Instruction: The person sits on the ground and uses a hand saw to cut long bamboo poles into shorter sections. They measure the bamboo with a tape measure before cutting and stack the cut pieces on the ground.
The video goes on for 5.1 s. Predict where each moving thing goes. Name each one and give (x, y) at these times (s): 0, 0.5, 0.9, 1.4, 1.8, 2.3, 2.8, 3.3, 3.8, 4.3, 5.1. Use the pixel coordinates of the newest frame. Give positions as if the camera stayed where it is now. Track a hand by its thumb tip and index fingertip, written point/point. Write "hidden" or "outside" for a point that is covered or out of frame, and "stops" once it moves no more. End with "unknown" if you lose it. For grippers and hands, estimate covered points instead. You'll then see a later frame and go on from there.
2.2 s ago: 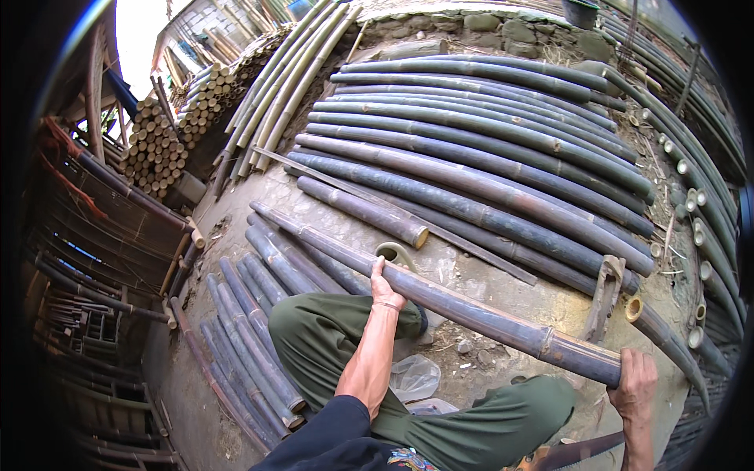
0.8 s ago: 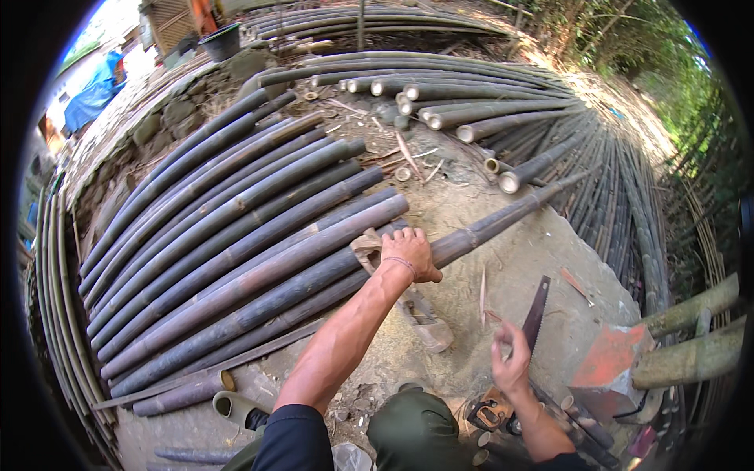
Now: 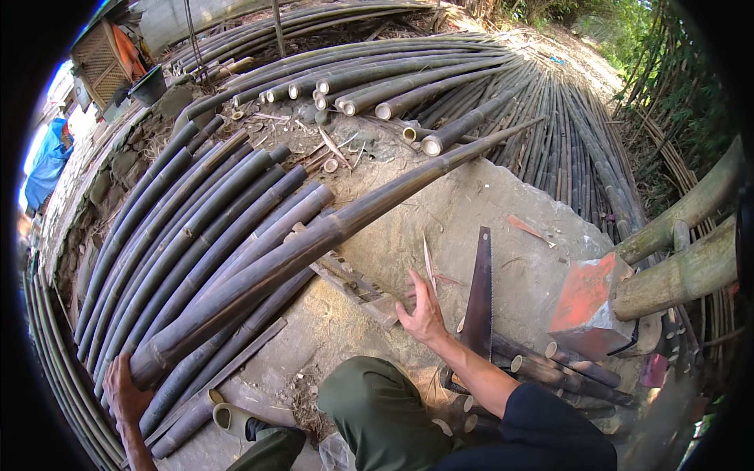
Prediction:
long dark bamboo pole: (351, 220) (357, 283) (330, 314) (327, 335) (356, 297) (324, 324) (321, 338) stops
black and blue tape measure: hidden hidden hidden hidden (498, 383) (505, 373) (254, 381) (249, 405) (246, 400) (249, 404) (297, 346)
left hand: (142, 385)/(124, 355) (225, 450)/(210, 430) (261, 418)/(238, 396) (259, 412)/(241, 395) (257, 408)/(234, 387) (250, 399)/(231, 385) (235, 397)/(245, 393) (247, 405)/(252, 407) (246, 403)/(249, 405) (239, 406)/(242, 405) (189, 454)/(194, 457)
right hand: (398, 307)/(411, 269) (351, 295)/(332, 284) (321, 345)/(301, 332) (359, 327)/(343, 298) (500, 397)/(505, 381) (499, 386)/(516, 362) (263, 388)/(257, 371) (260, 409)/(253, 393) (251, 407)/(247, 391) (250, 408)/(252, 395) (343, 321)/(332, 306)

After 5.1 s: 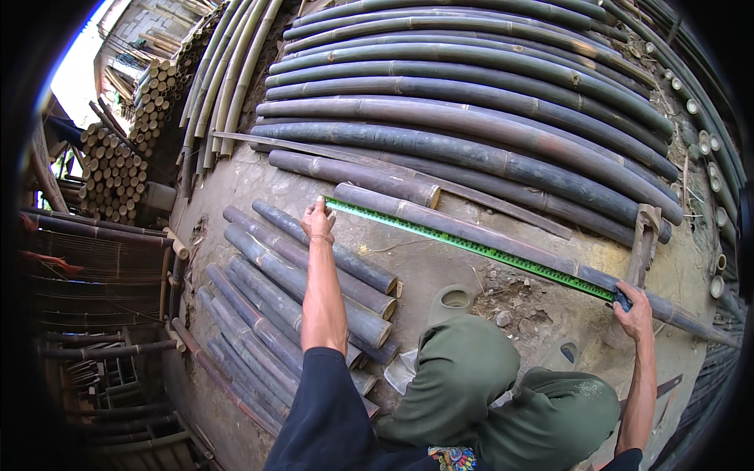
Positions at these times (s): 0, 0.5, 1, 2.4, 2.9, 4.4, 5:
long dark bamboo pole: (542, 257) (542, 257) (591, 284) (605, 298) (597, 292) stops
hand saw: (654, 394) (654, 394) (654, 394) (612, 414) (625, 424) (566, 372) (582, 339)
black and blue tape measure: (622, 299) (631, 308) (617, 309) (614, 374) stops
left hand: (322, 195)/(322, 201) (339, 186)/(324, 180) (592, 276)/(570, 262) (581, 289)/(568, 274) (576, 286)/(562, 277) (582, 292)/(555, 278) (580, 292)/(557, 276)
right hand: (618, 307)/(621, 286) (621, 317)/(628, 295) (611, 315)/(619, 293) (546, 417)/(568, 421) (584, 435)/(596, 442) (530, 445)/(556, 428) (541, 418)/(564, 401)

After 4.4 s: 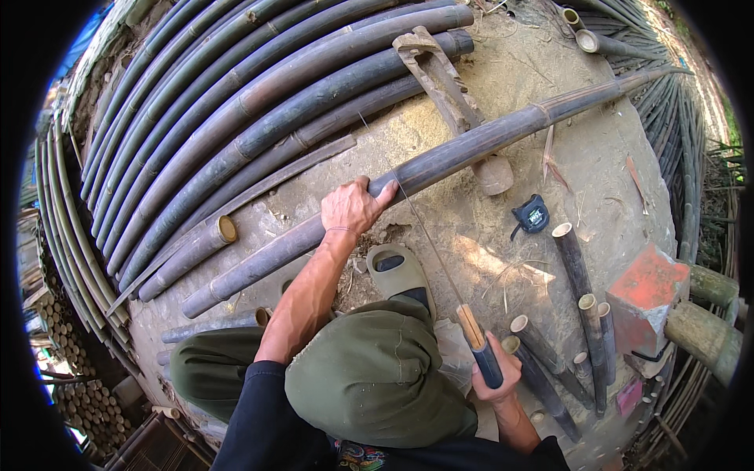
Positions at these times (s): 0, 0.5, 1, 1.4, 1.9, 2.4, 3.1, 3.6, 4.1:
hand saw: (445, 273) (426, 233) (451, 284) (433, 247) (452, 288) (452, 292) (413, 220) (445, 277) (451, 291)
left hand: (394, 185)/(362, 195) (393, 186)/(363, 192) (377, 211)/(360, 192) stops
right hand: (476, 366)/(490, 332) (463, 334)/(472, 301) (476, 365)/(485, 335) (468, 342)/(477, 309) (479, 373)/(486, 343) (481, 371)/(488, 342) (456, 315)/(464, 282) (473, 355)/(481, 324) (476, 363)/(485, 334)

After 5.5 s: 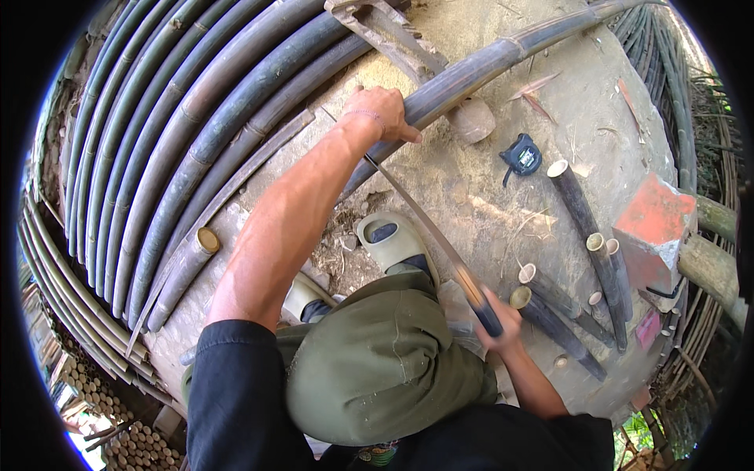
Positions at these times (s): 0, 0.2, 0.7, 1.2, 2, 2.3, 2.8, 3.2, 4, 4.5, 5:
long dark bamboo pole: (426, 104) (432, 101) (452, 66) (390, 100) (328, 163) (421, 93) stops
short dark bamboo section: hidden hidden (308, 222) (308, 222) (307, 255) (275, 251) (265, 222) (257, 223) (247, 211) (227, 212) (240, 215)
hand saw: (430, 230) (417, 212) (505, 263) (497, 224) (495, 247) (494, 259) (494, 259) (494, 259) (486, 231) (522, 276) (460, 191)
left hand: (422, 142)/(388, 120) (418, 140)/(394, 120) (313, 182)/(304, 156) (190, 319)/(174, 297) (174, 310)/(179, 298) (145, 333)/(167, 311) (168, 326)/(176, 320) (158, 309)/(170, 307) (181, 314)/(183, 326) (190, 323)/(181, 333) (157, 297)/(139, 307)
right hand: (477, 313)/(479, 279) (471, 303)/(473, 269) (526, 361)/(539, 338) (510, 312)/(503, 281) (413, 217)/(383, 194) (378, 186)/(332, 169) (365, 178)/(332, 146) (347, 174)/(319, 142) (490, 306)/(492, 280) (529, 367)/(543, 335) (494, 286)/(501, 247)

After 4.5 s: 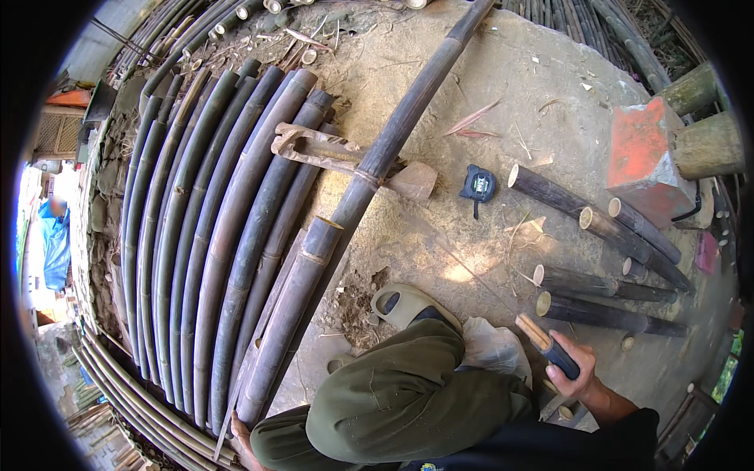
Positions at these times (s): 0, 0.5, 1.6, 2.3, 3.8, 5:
short dark bamboo section: (280, 324) (292, 324) (273, 276) stops
hand saw: (489, 292) (390, 254) (390, 251) (435, 284) (331, 224) (363, 231)
left hand: (266, 415)/(262, 426) (233, 397)/(218, 408) (346, 228)/(335, 249) (352, 246)/(330, 249) (354, 252)/(337, 243) (355, 256)/(338, 236)
right hand: (550, 368)/(553, 333) (472, 310)/(467, 276) (485, 316)/(477, 281) (508, 336)/(500, 308) (420, 276)/(407, 245) (449, 290)/(441, 262)

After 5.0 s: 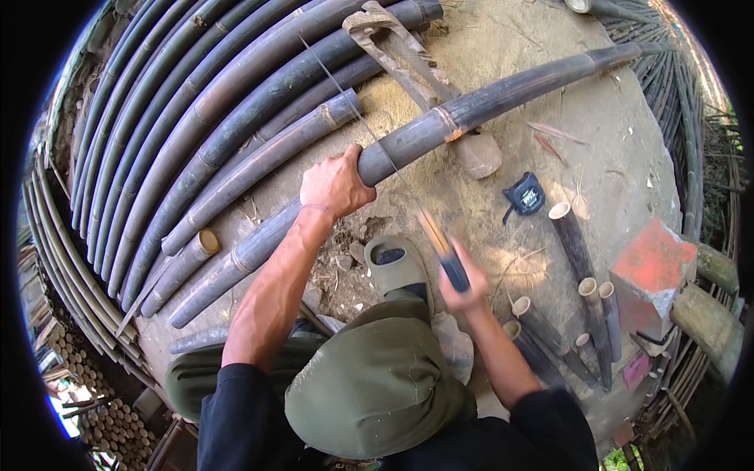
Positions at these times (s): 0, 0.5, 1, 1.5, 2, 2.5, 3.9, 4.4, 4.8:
long dark bamboo pole: (436, 127) (432, 122) (448, 112) (556, 61) (556, 61) hidden outside (415, 104) (391, 166)
short dark bamboo section: hidden hidden hidden (265, 148) (195, 247) (244, 456) hidden hidden hidden
hand saw: (401, 177) (389, 165) (381, 147) (390, 130) (421, 162) (423, 164) (562, 249) (605, 225) (537, 186)
left hand: (363, 193)/(353, 159) (360, 187)/(350, 153) (351, 181)/(341, 137) (332, 157)/(317, 98) (234, 229)/(222, 176) (266, 423)/(248, 403) outside (201, 295)/(190, 266) (228, 325)/(214, 299)
right hand: (448, 282)/(457, 251) (442, 264)/(449, 232) (433, 253)/(444, 215) (452, 270)/(466, 227) (475, 281)/(489, 234) (515, 258)/(518, 225) (545, 350)/(565, 322) (581, 321)/(605, 296) (539, 299)/(564, 264)

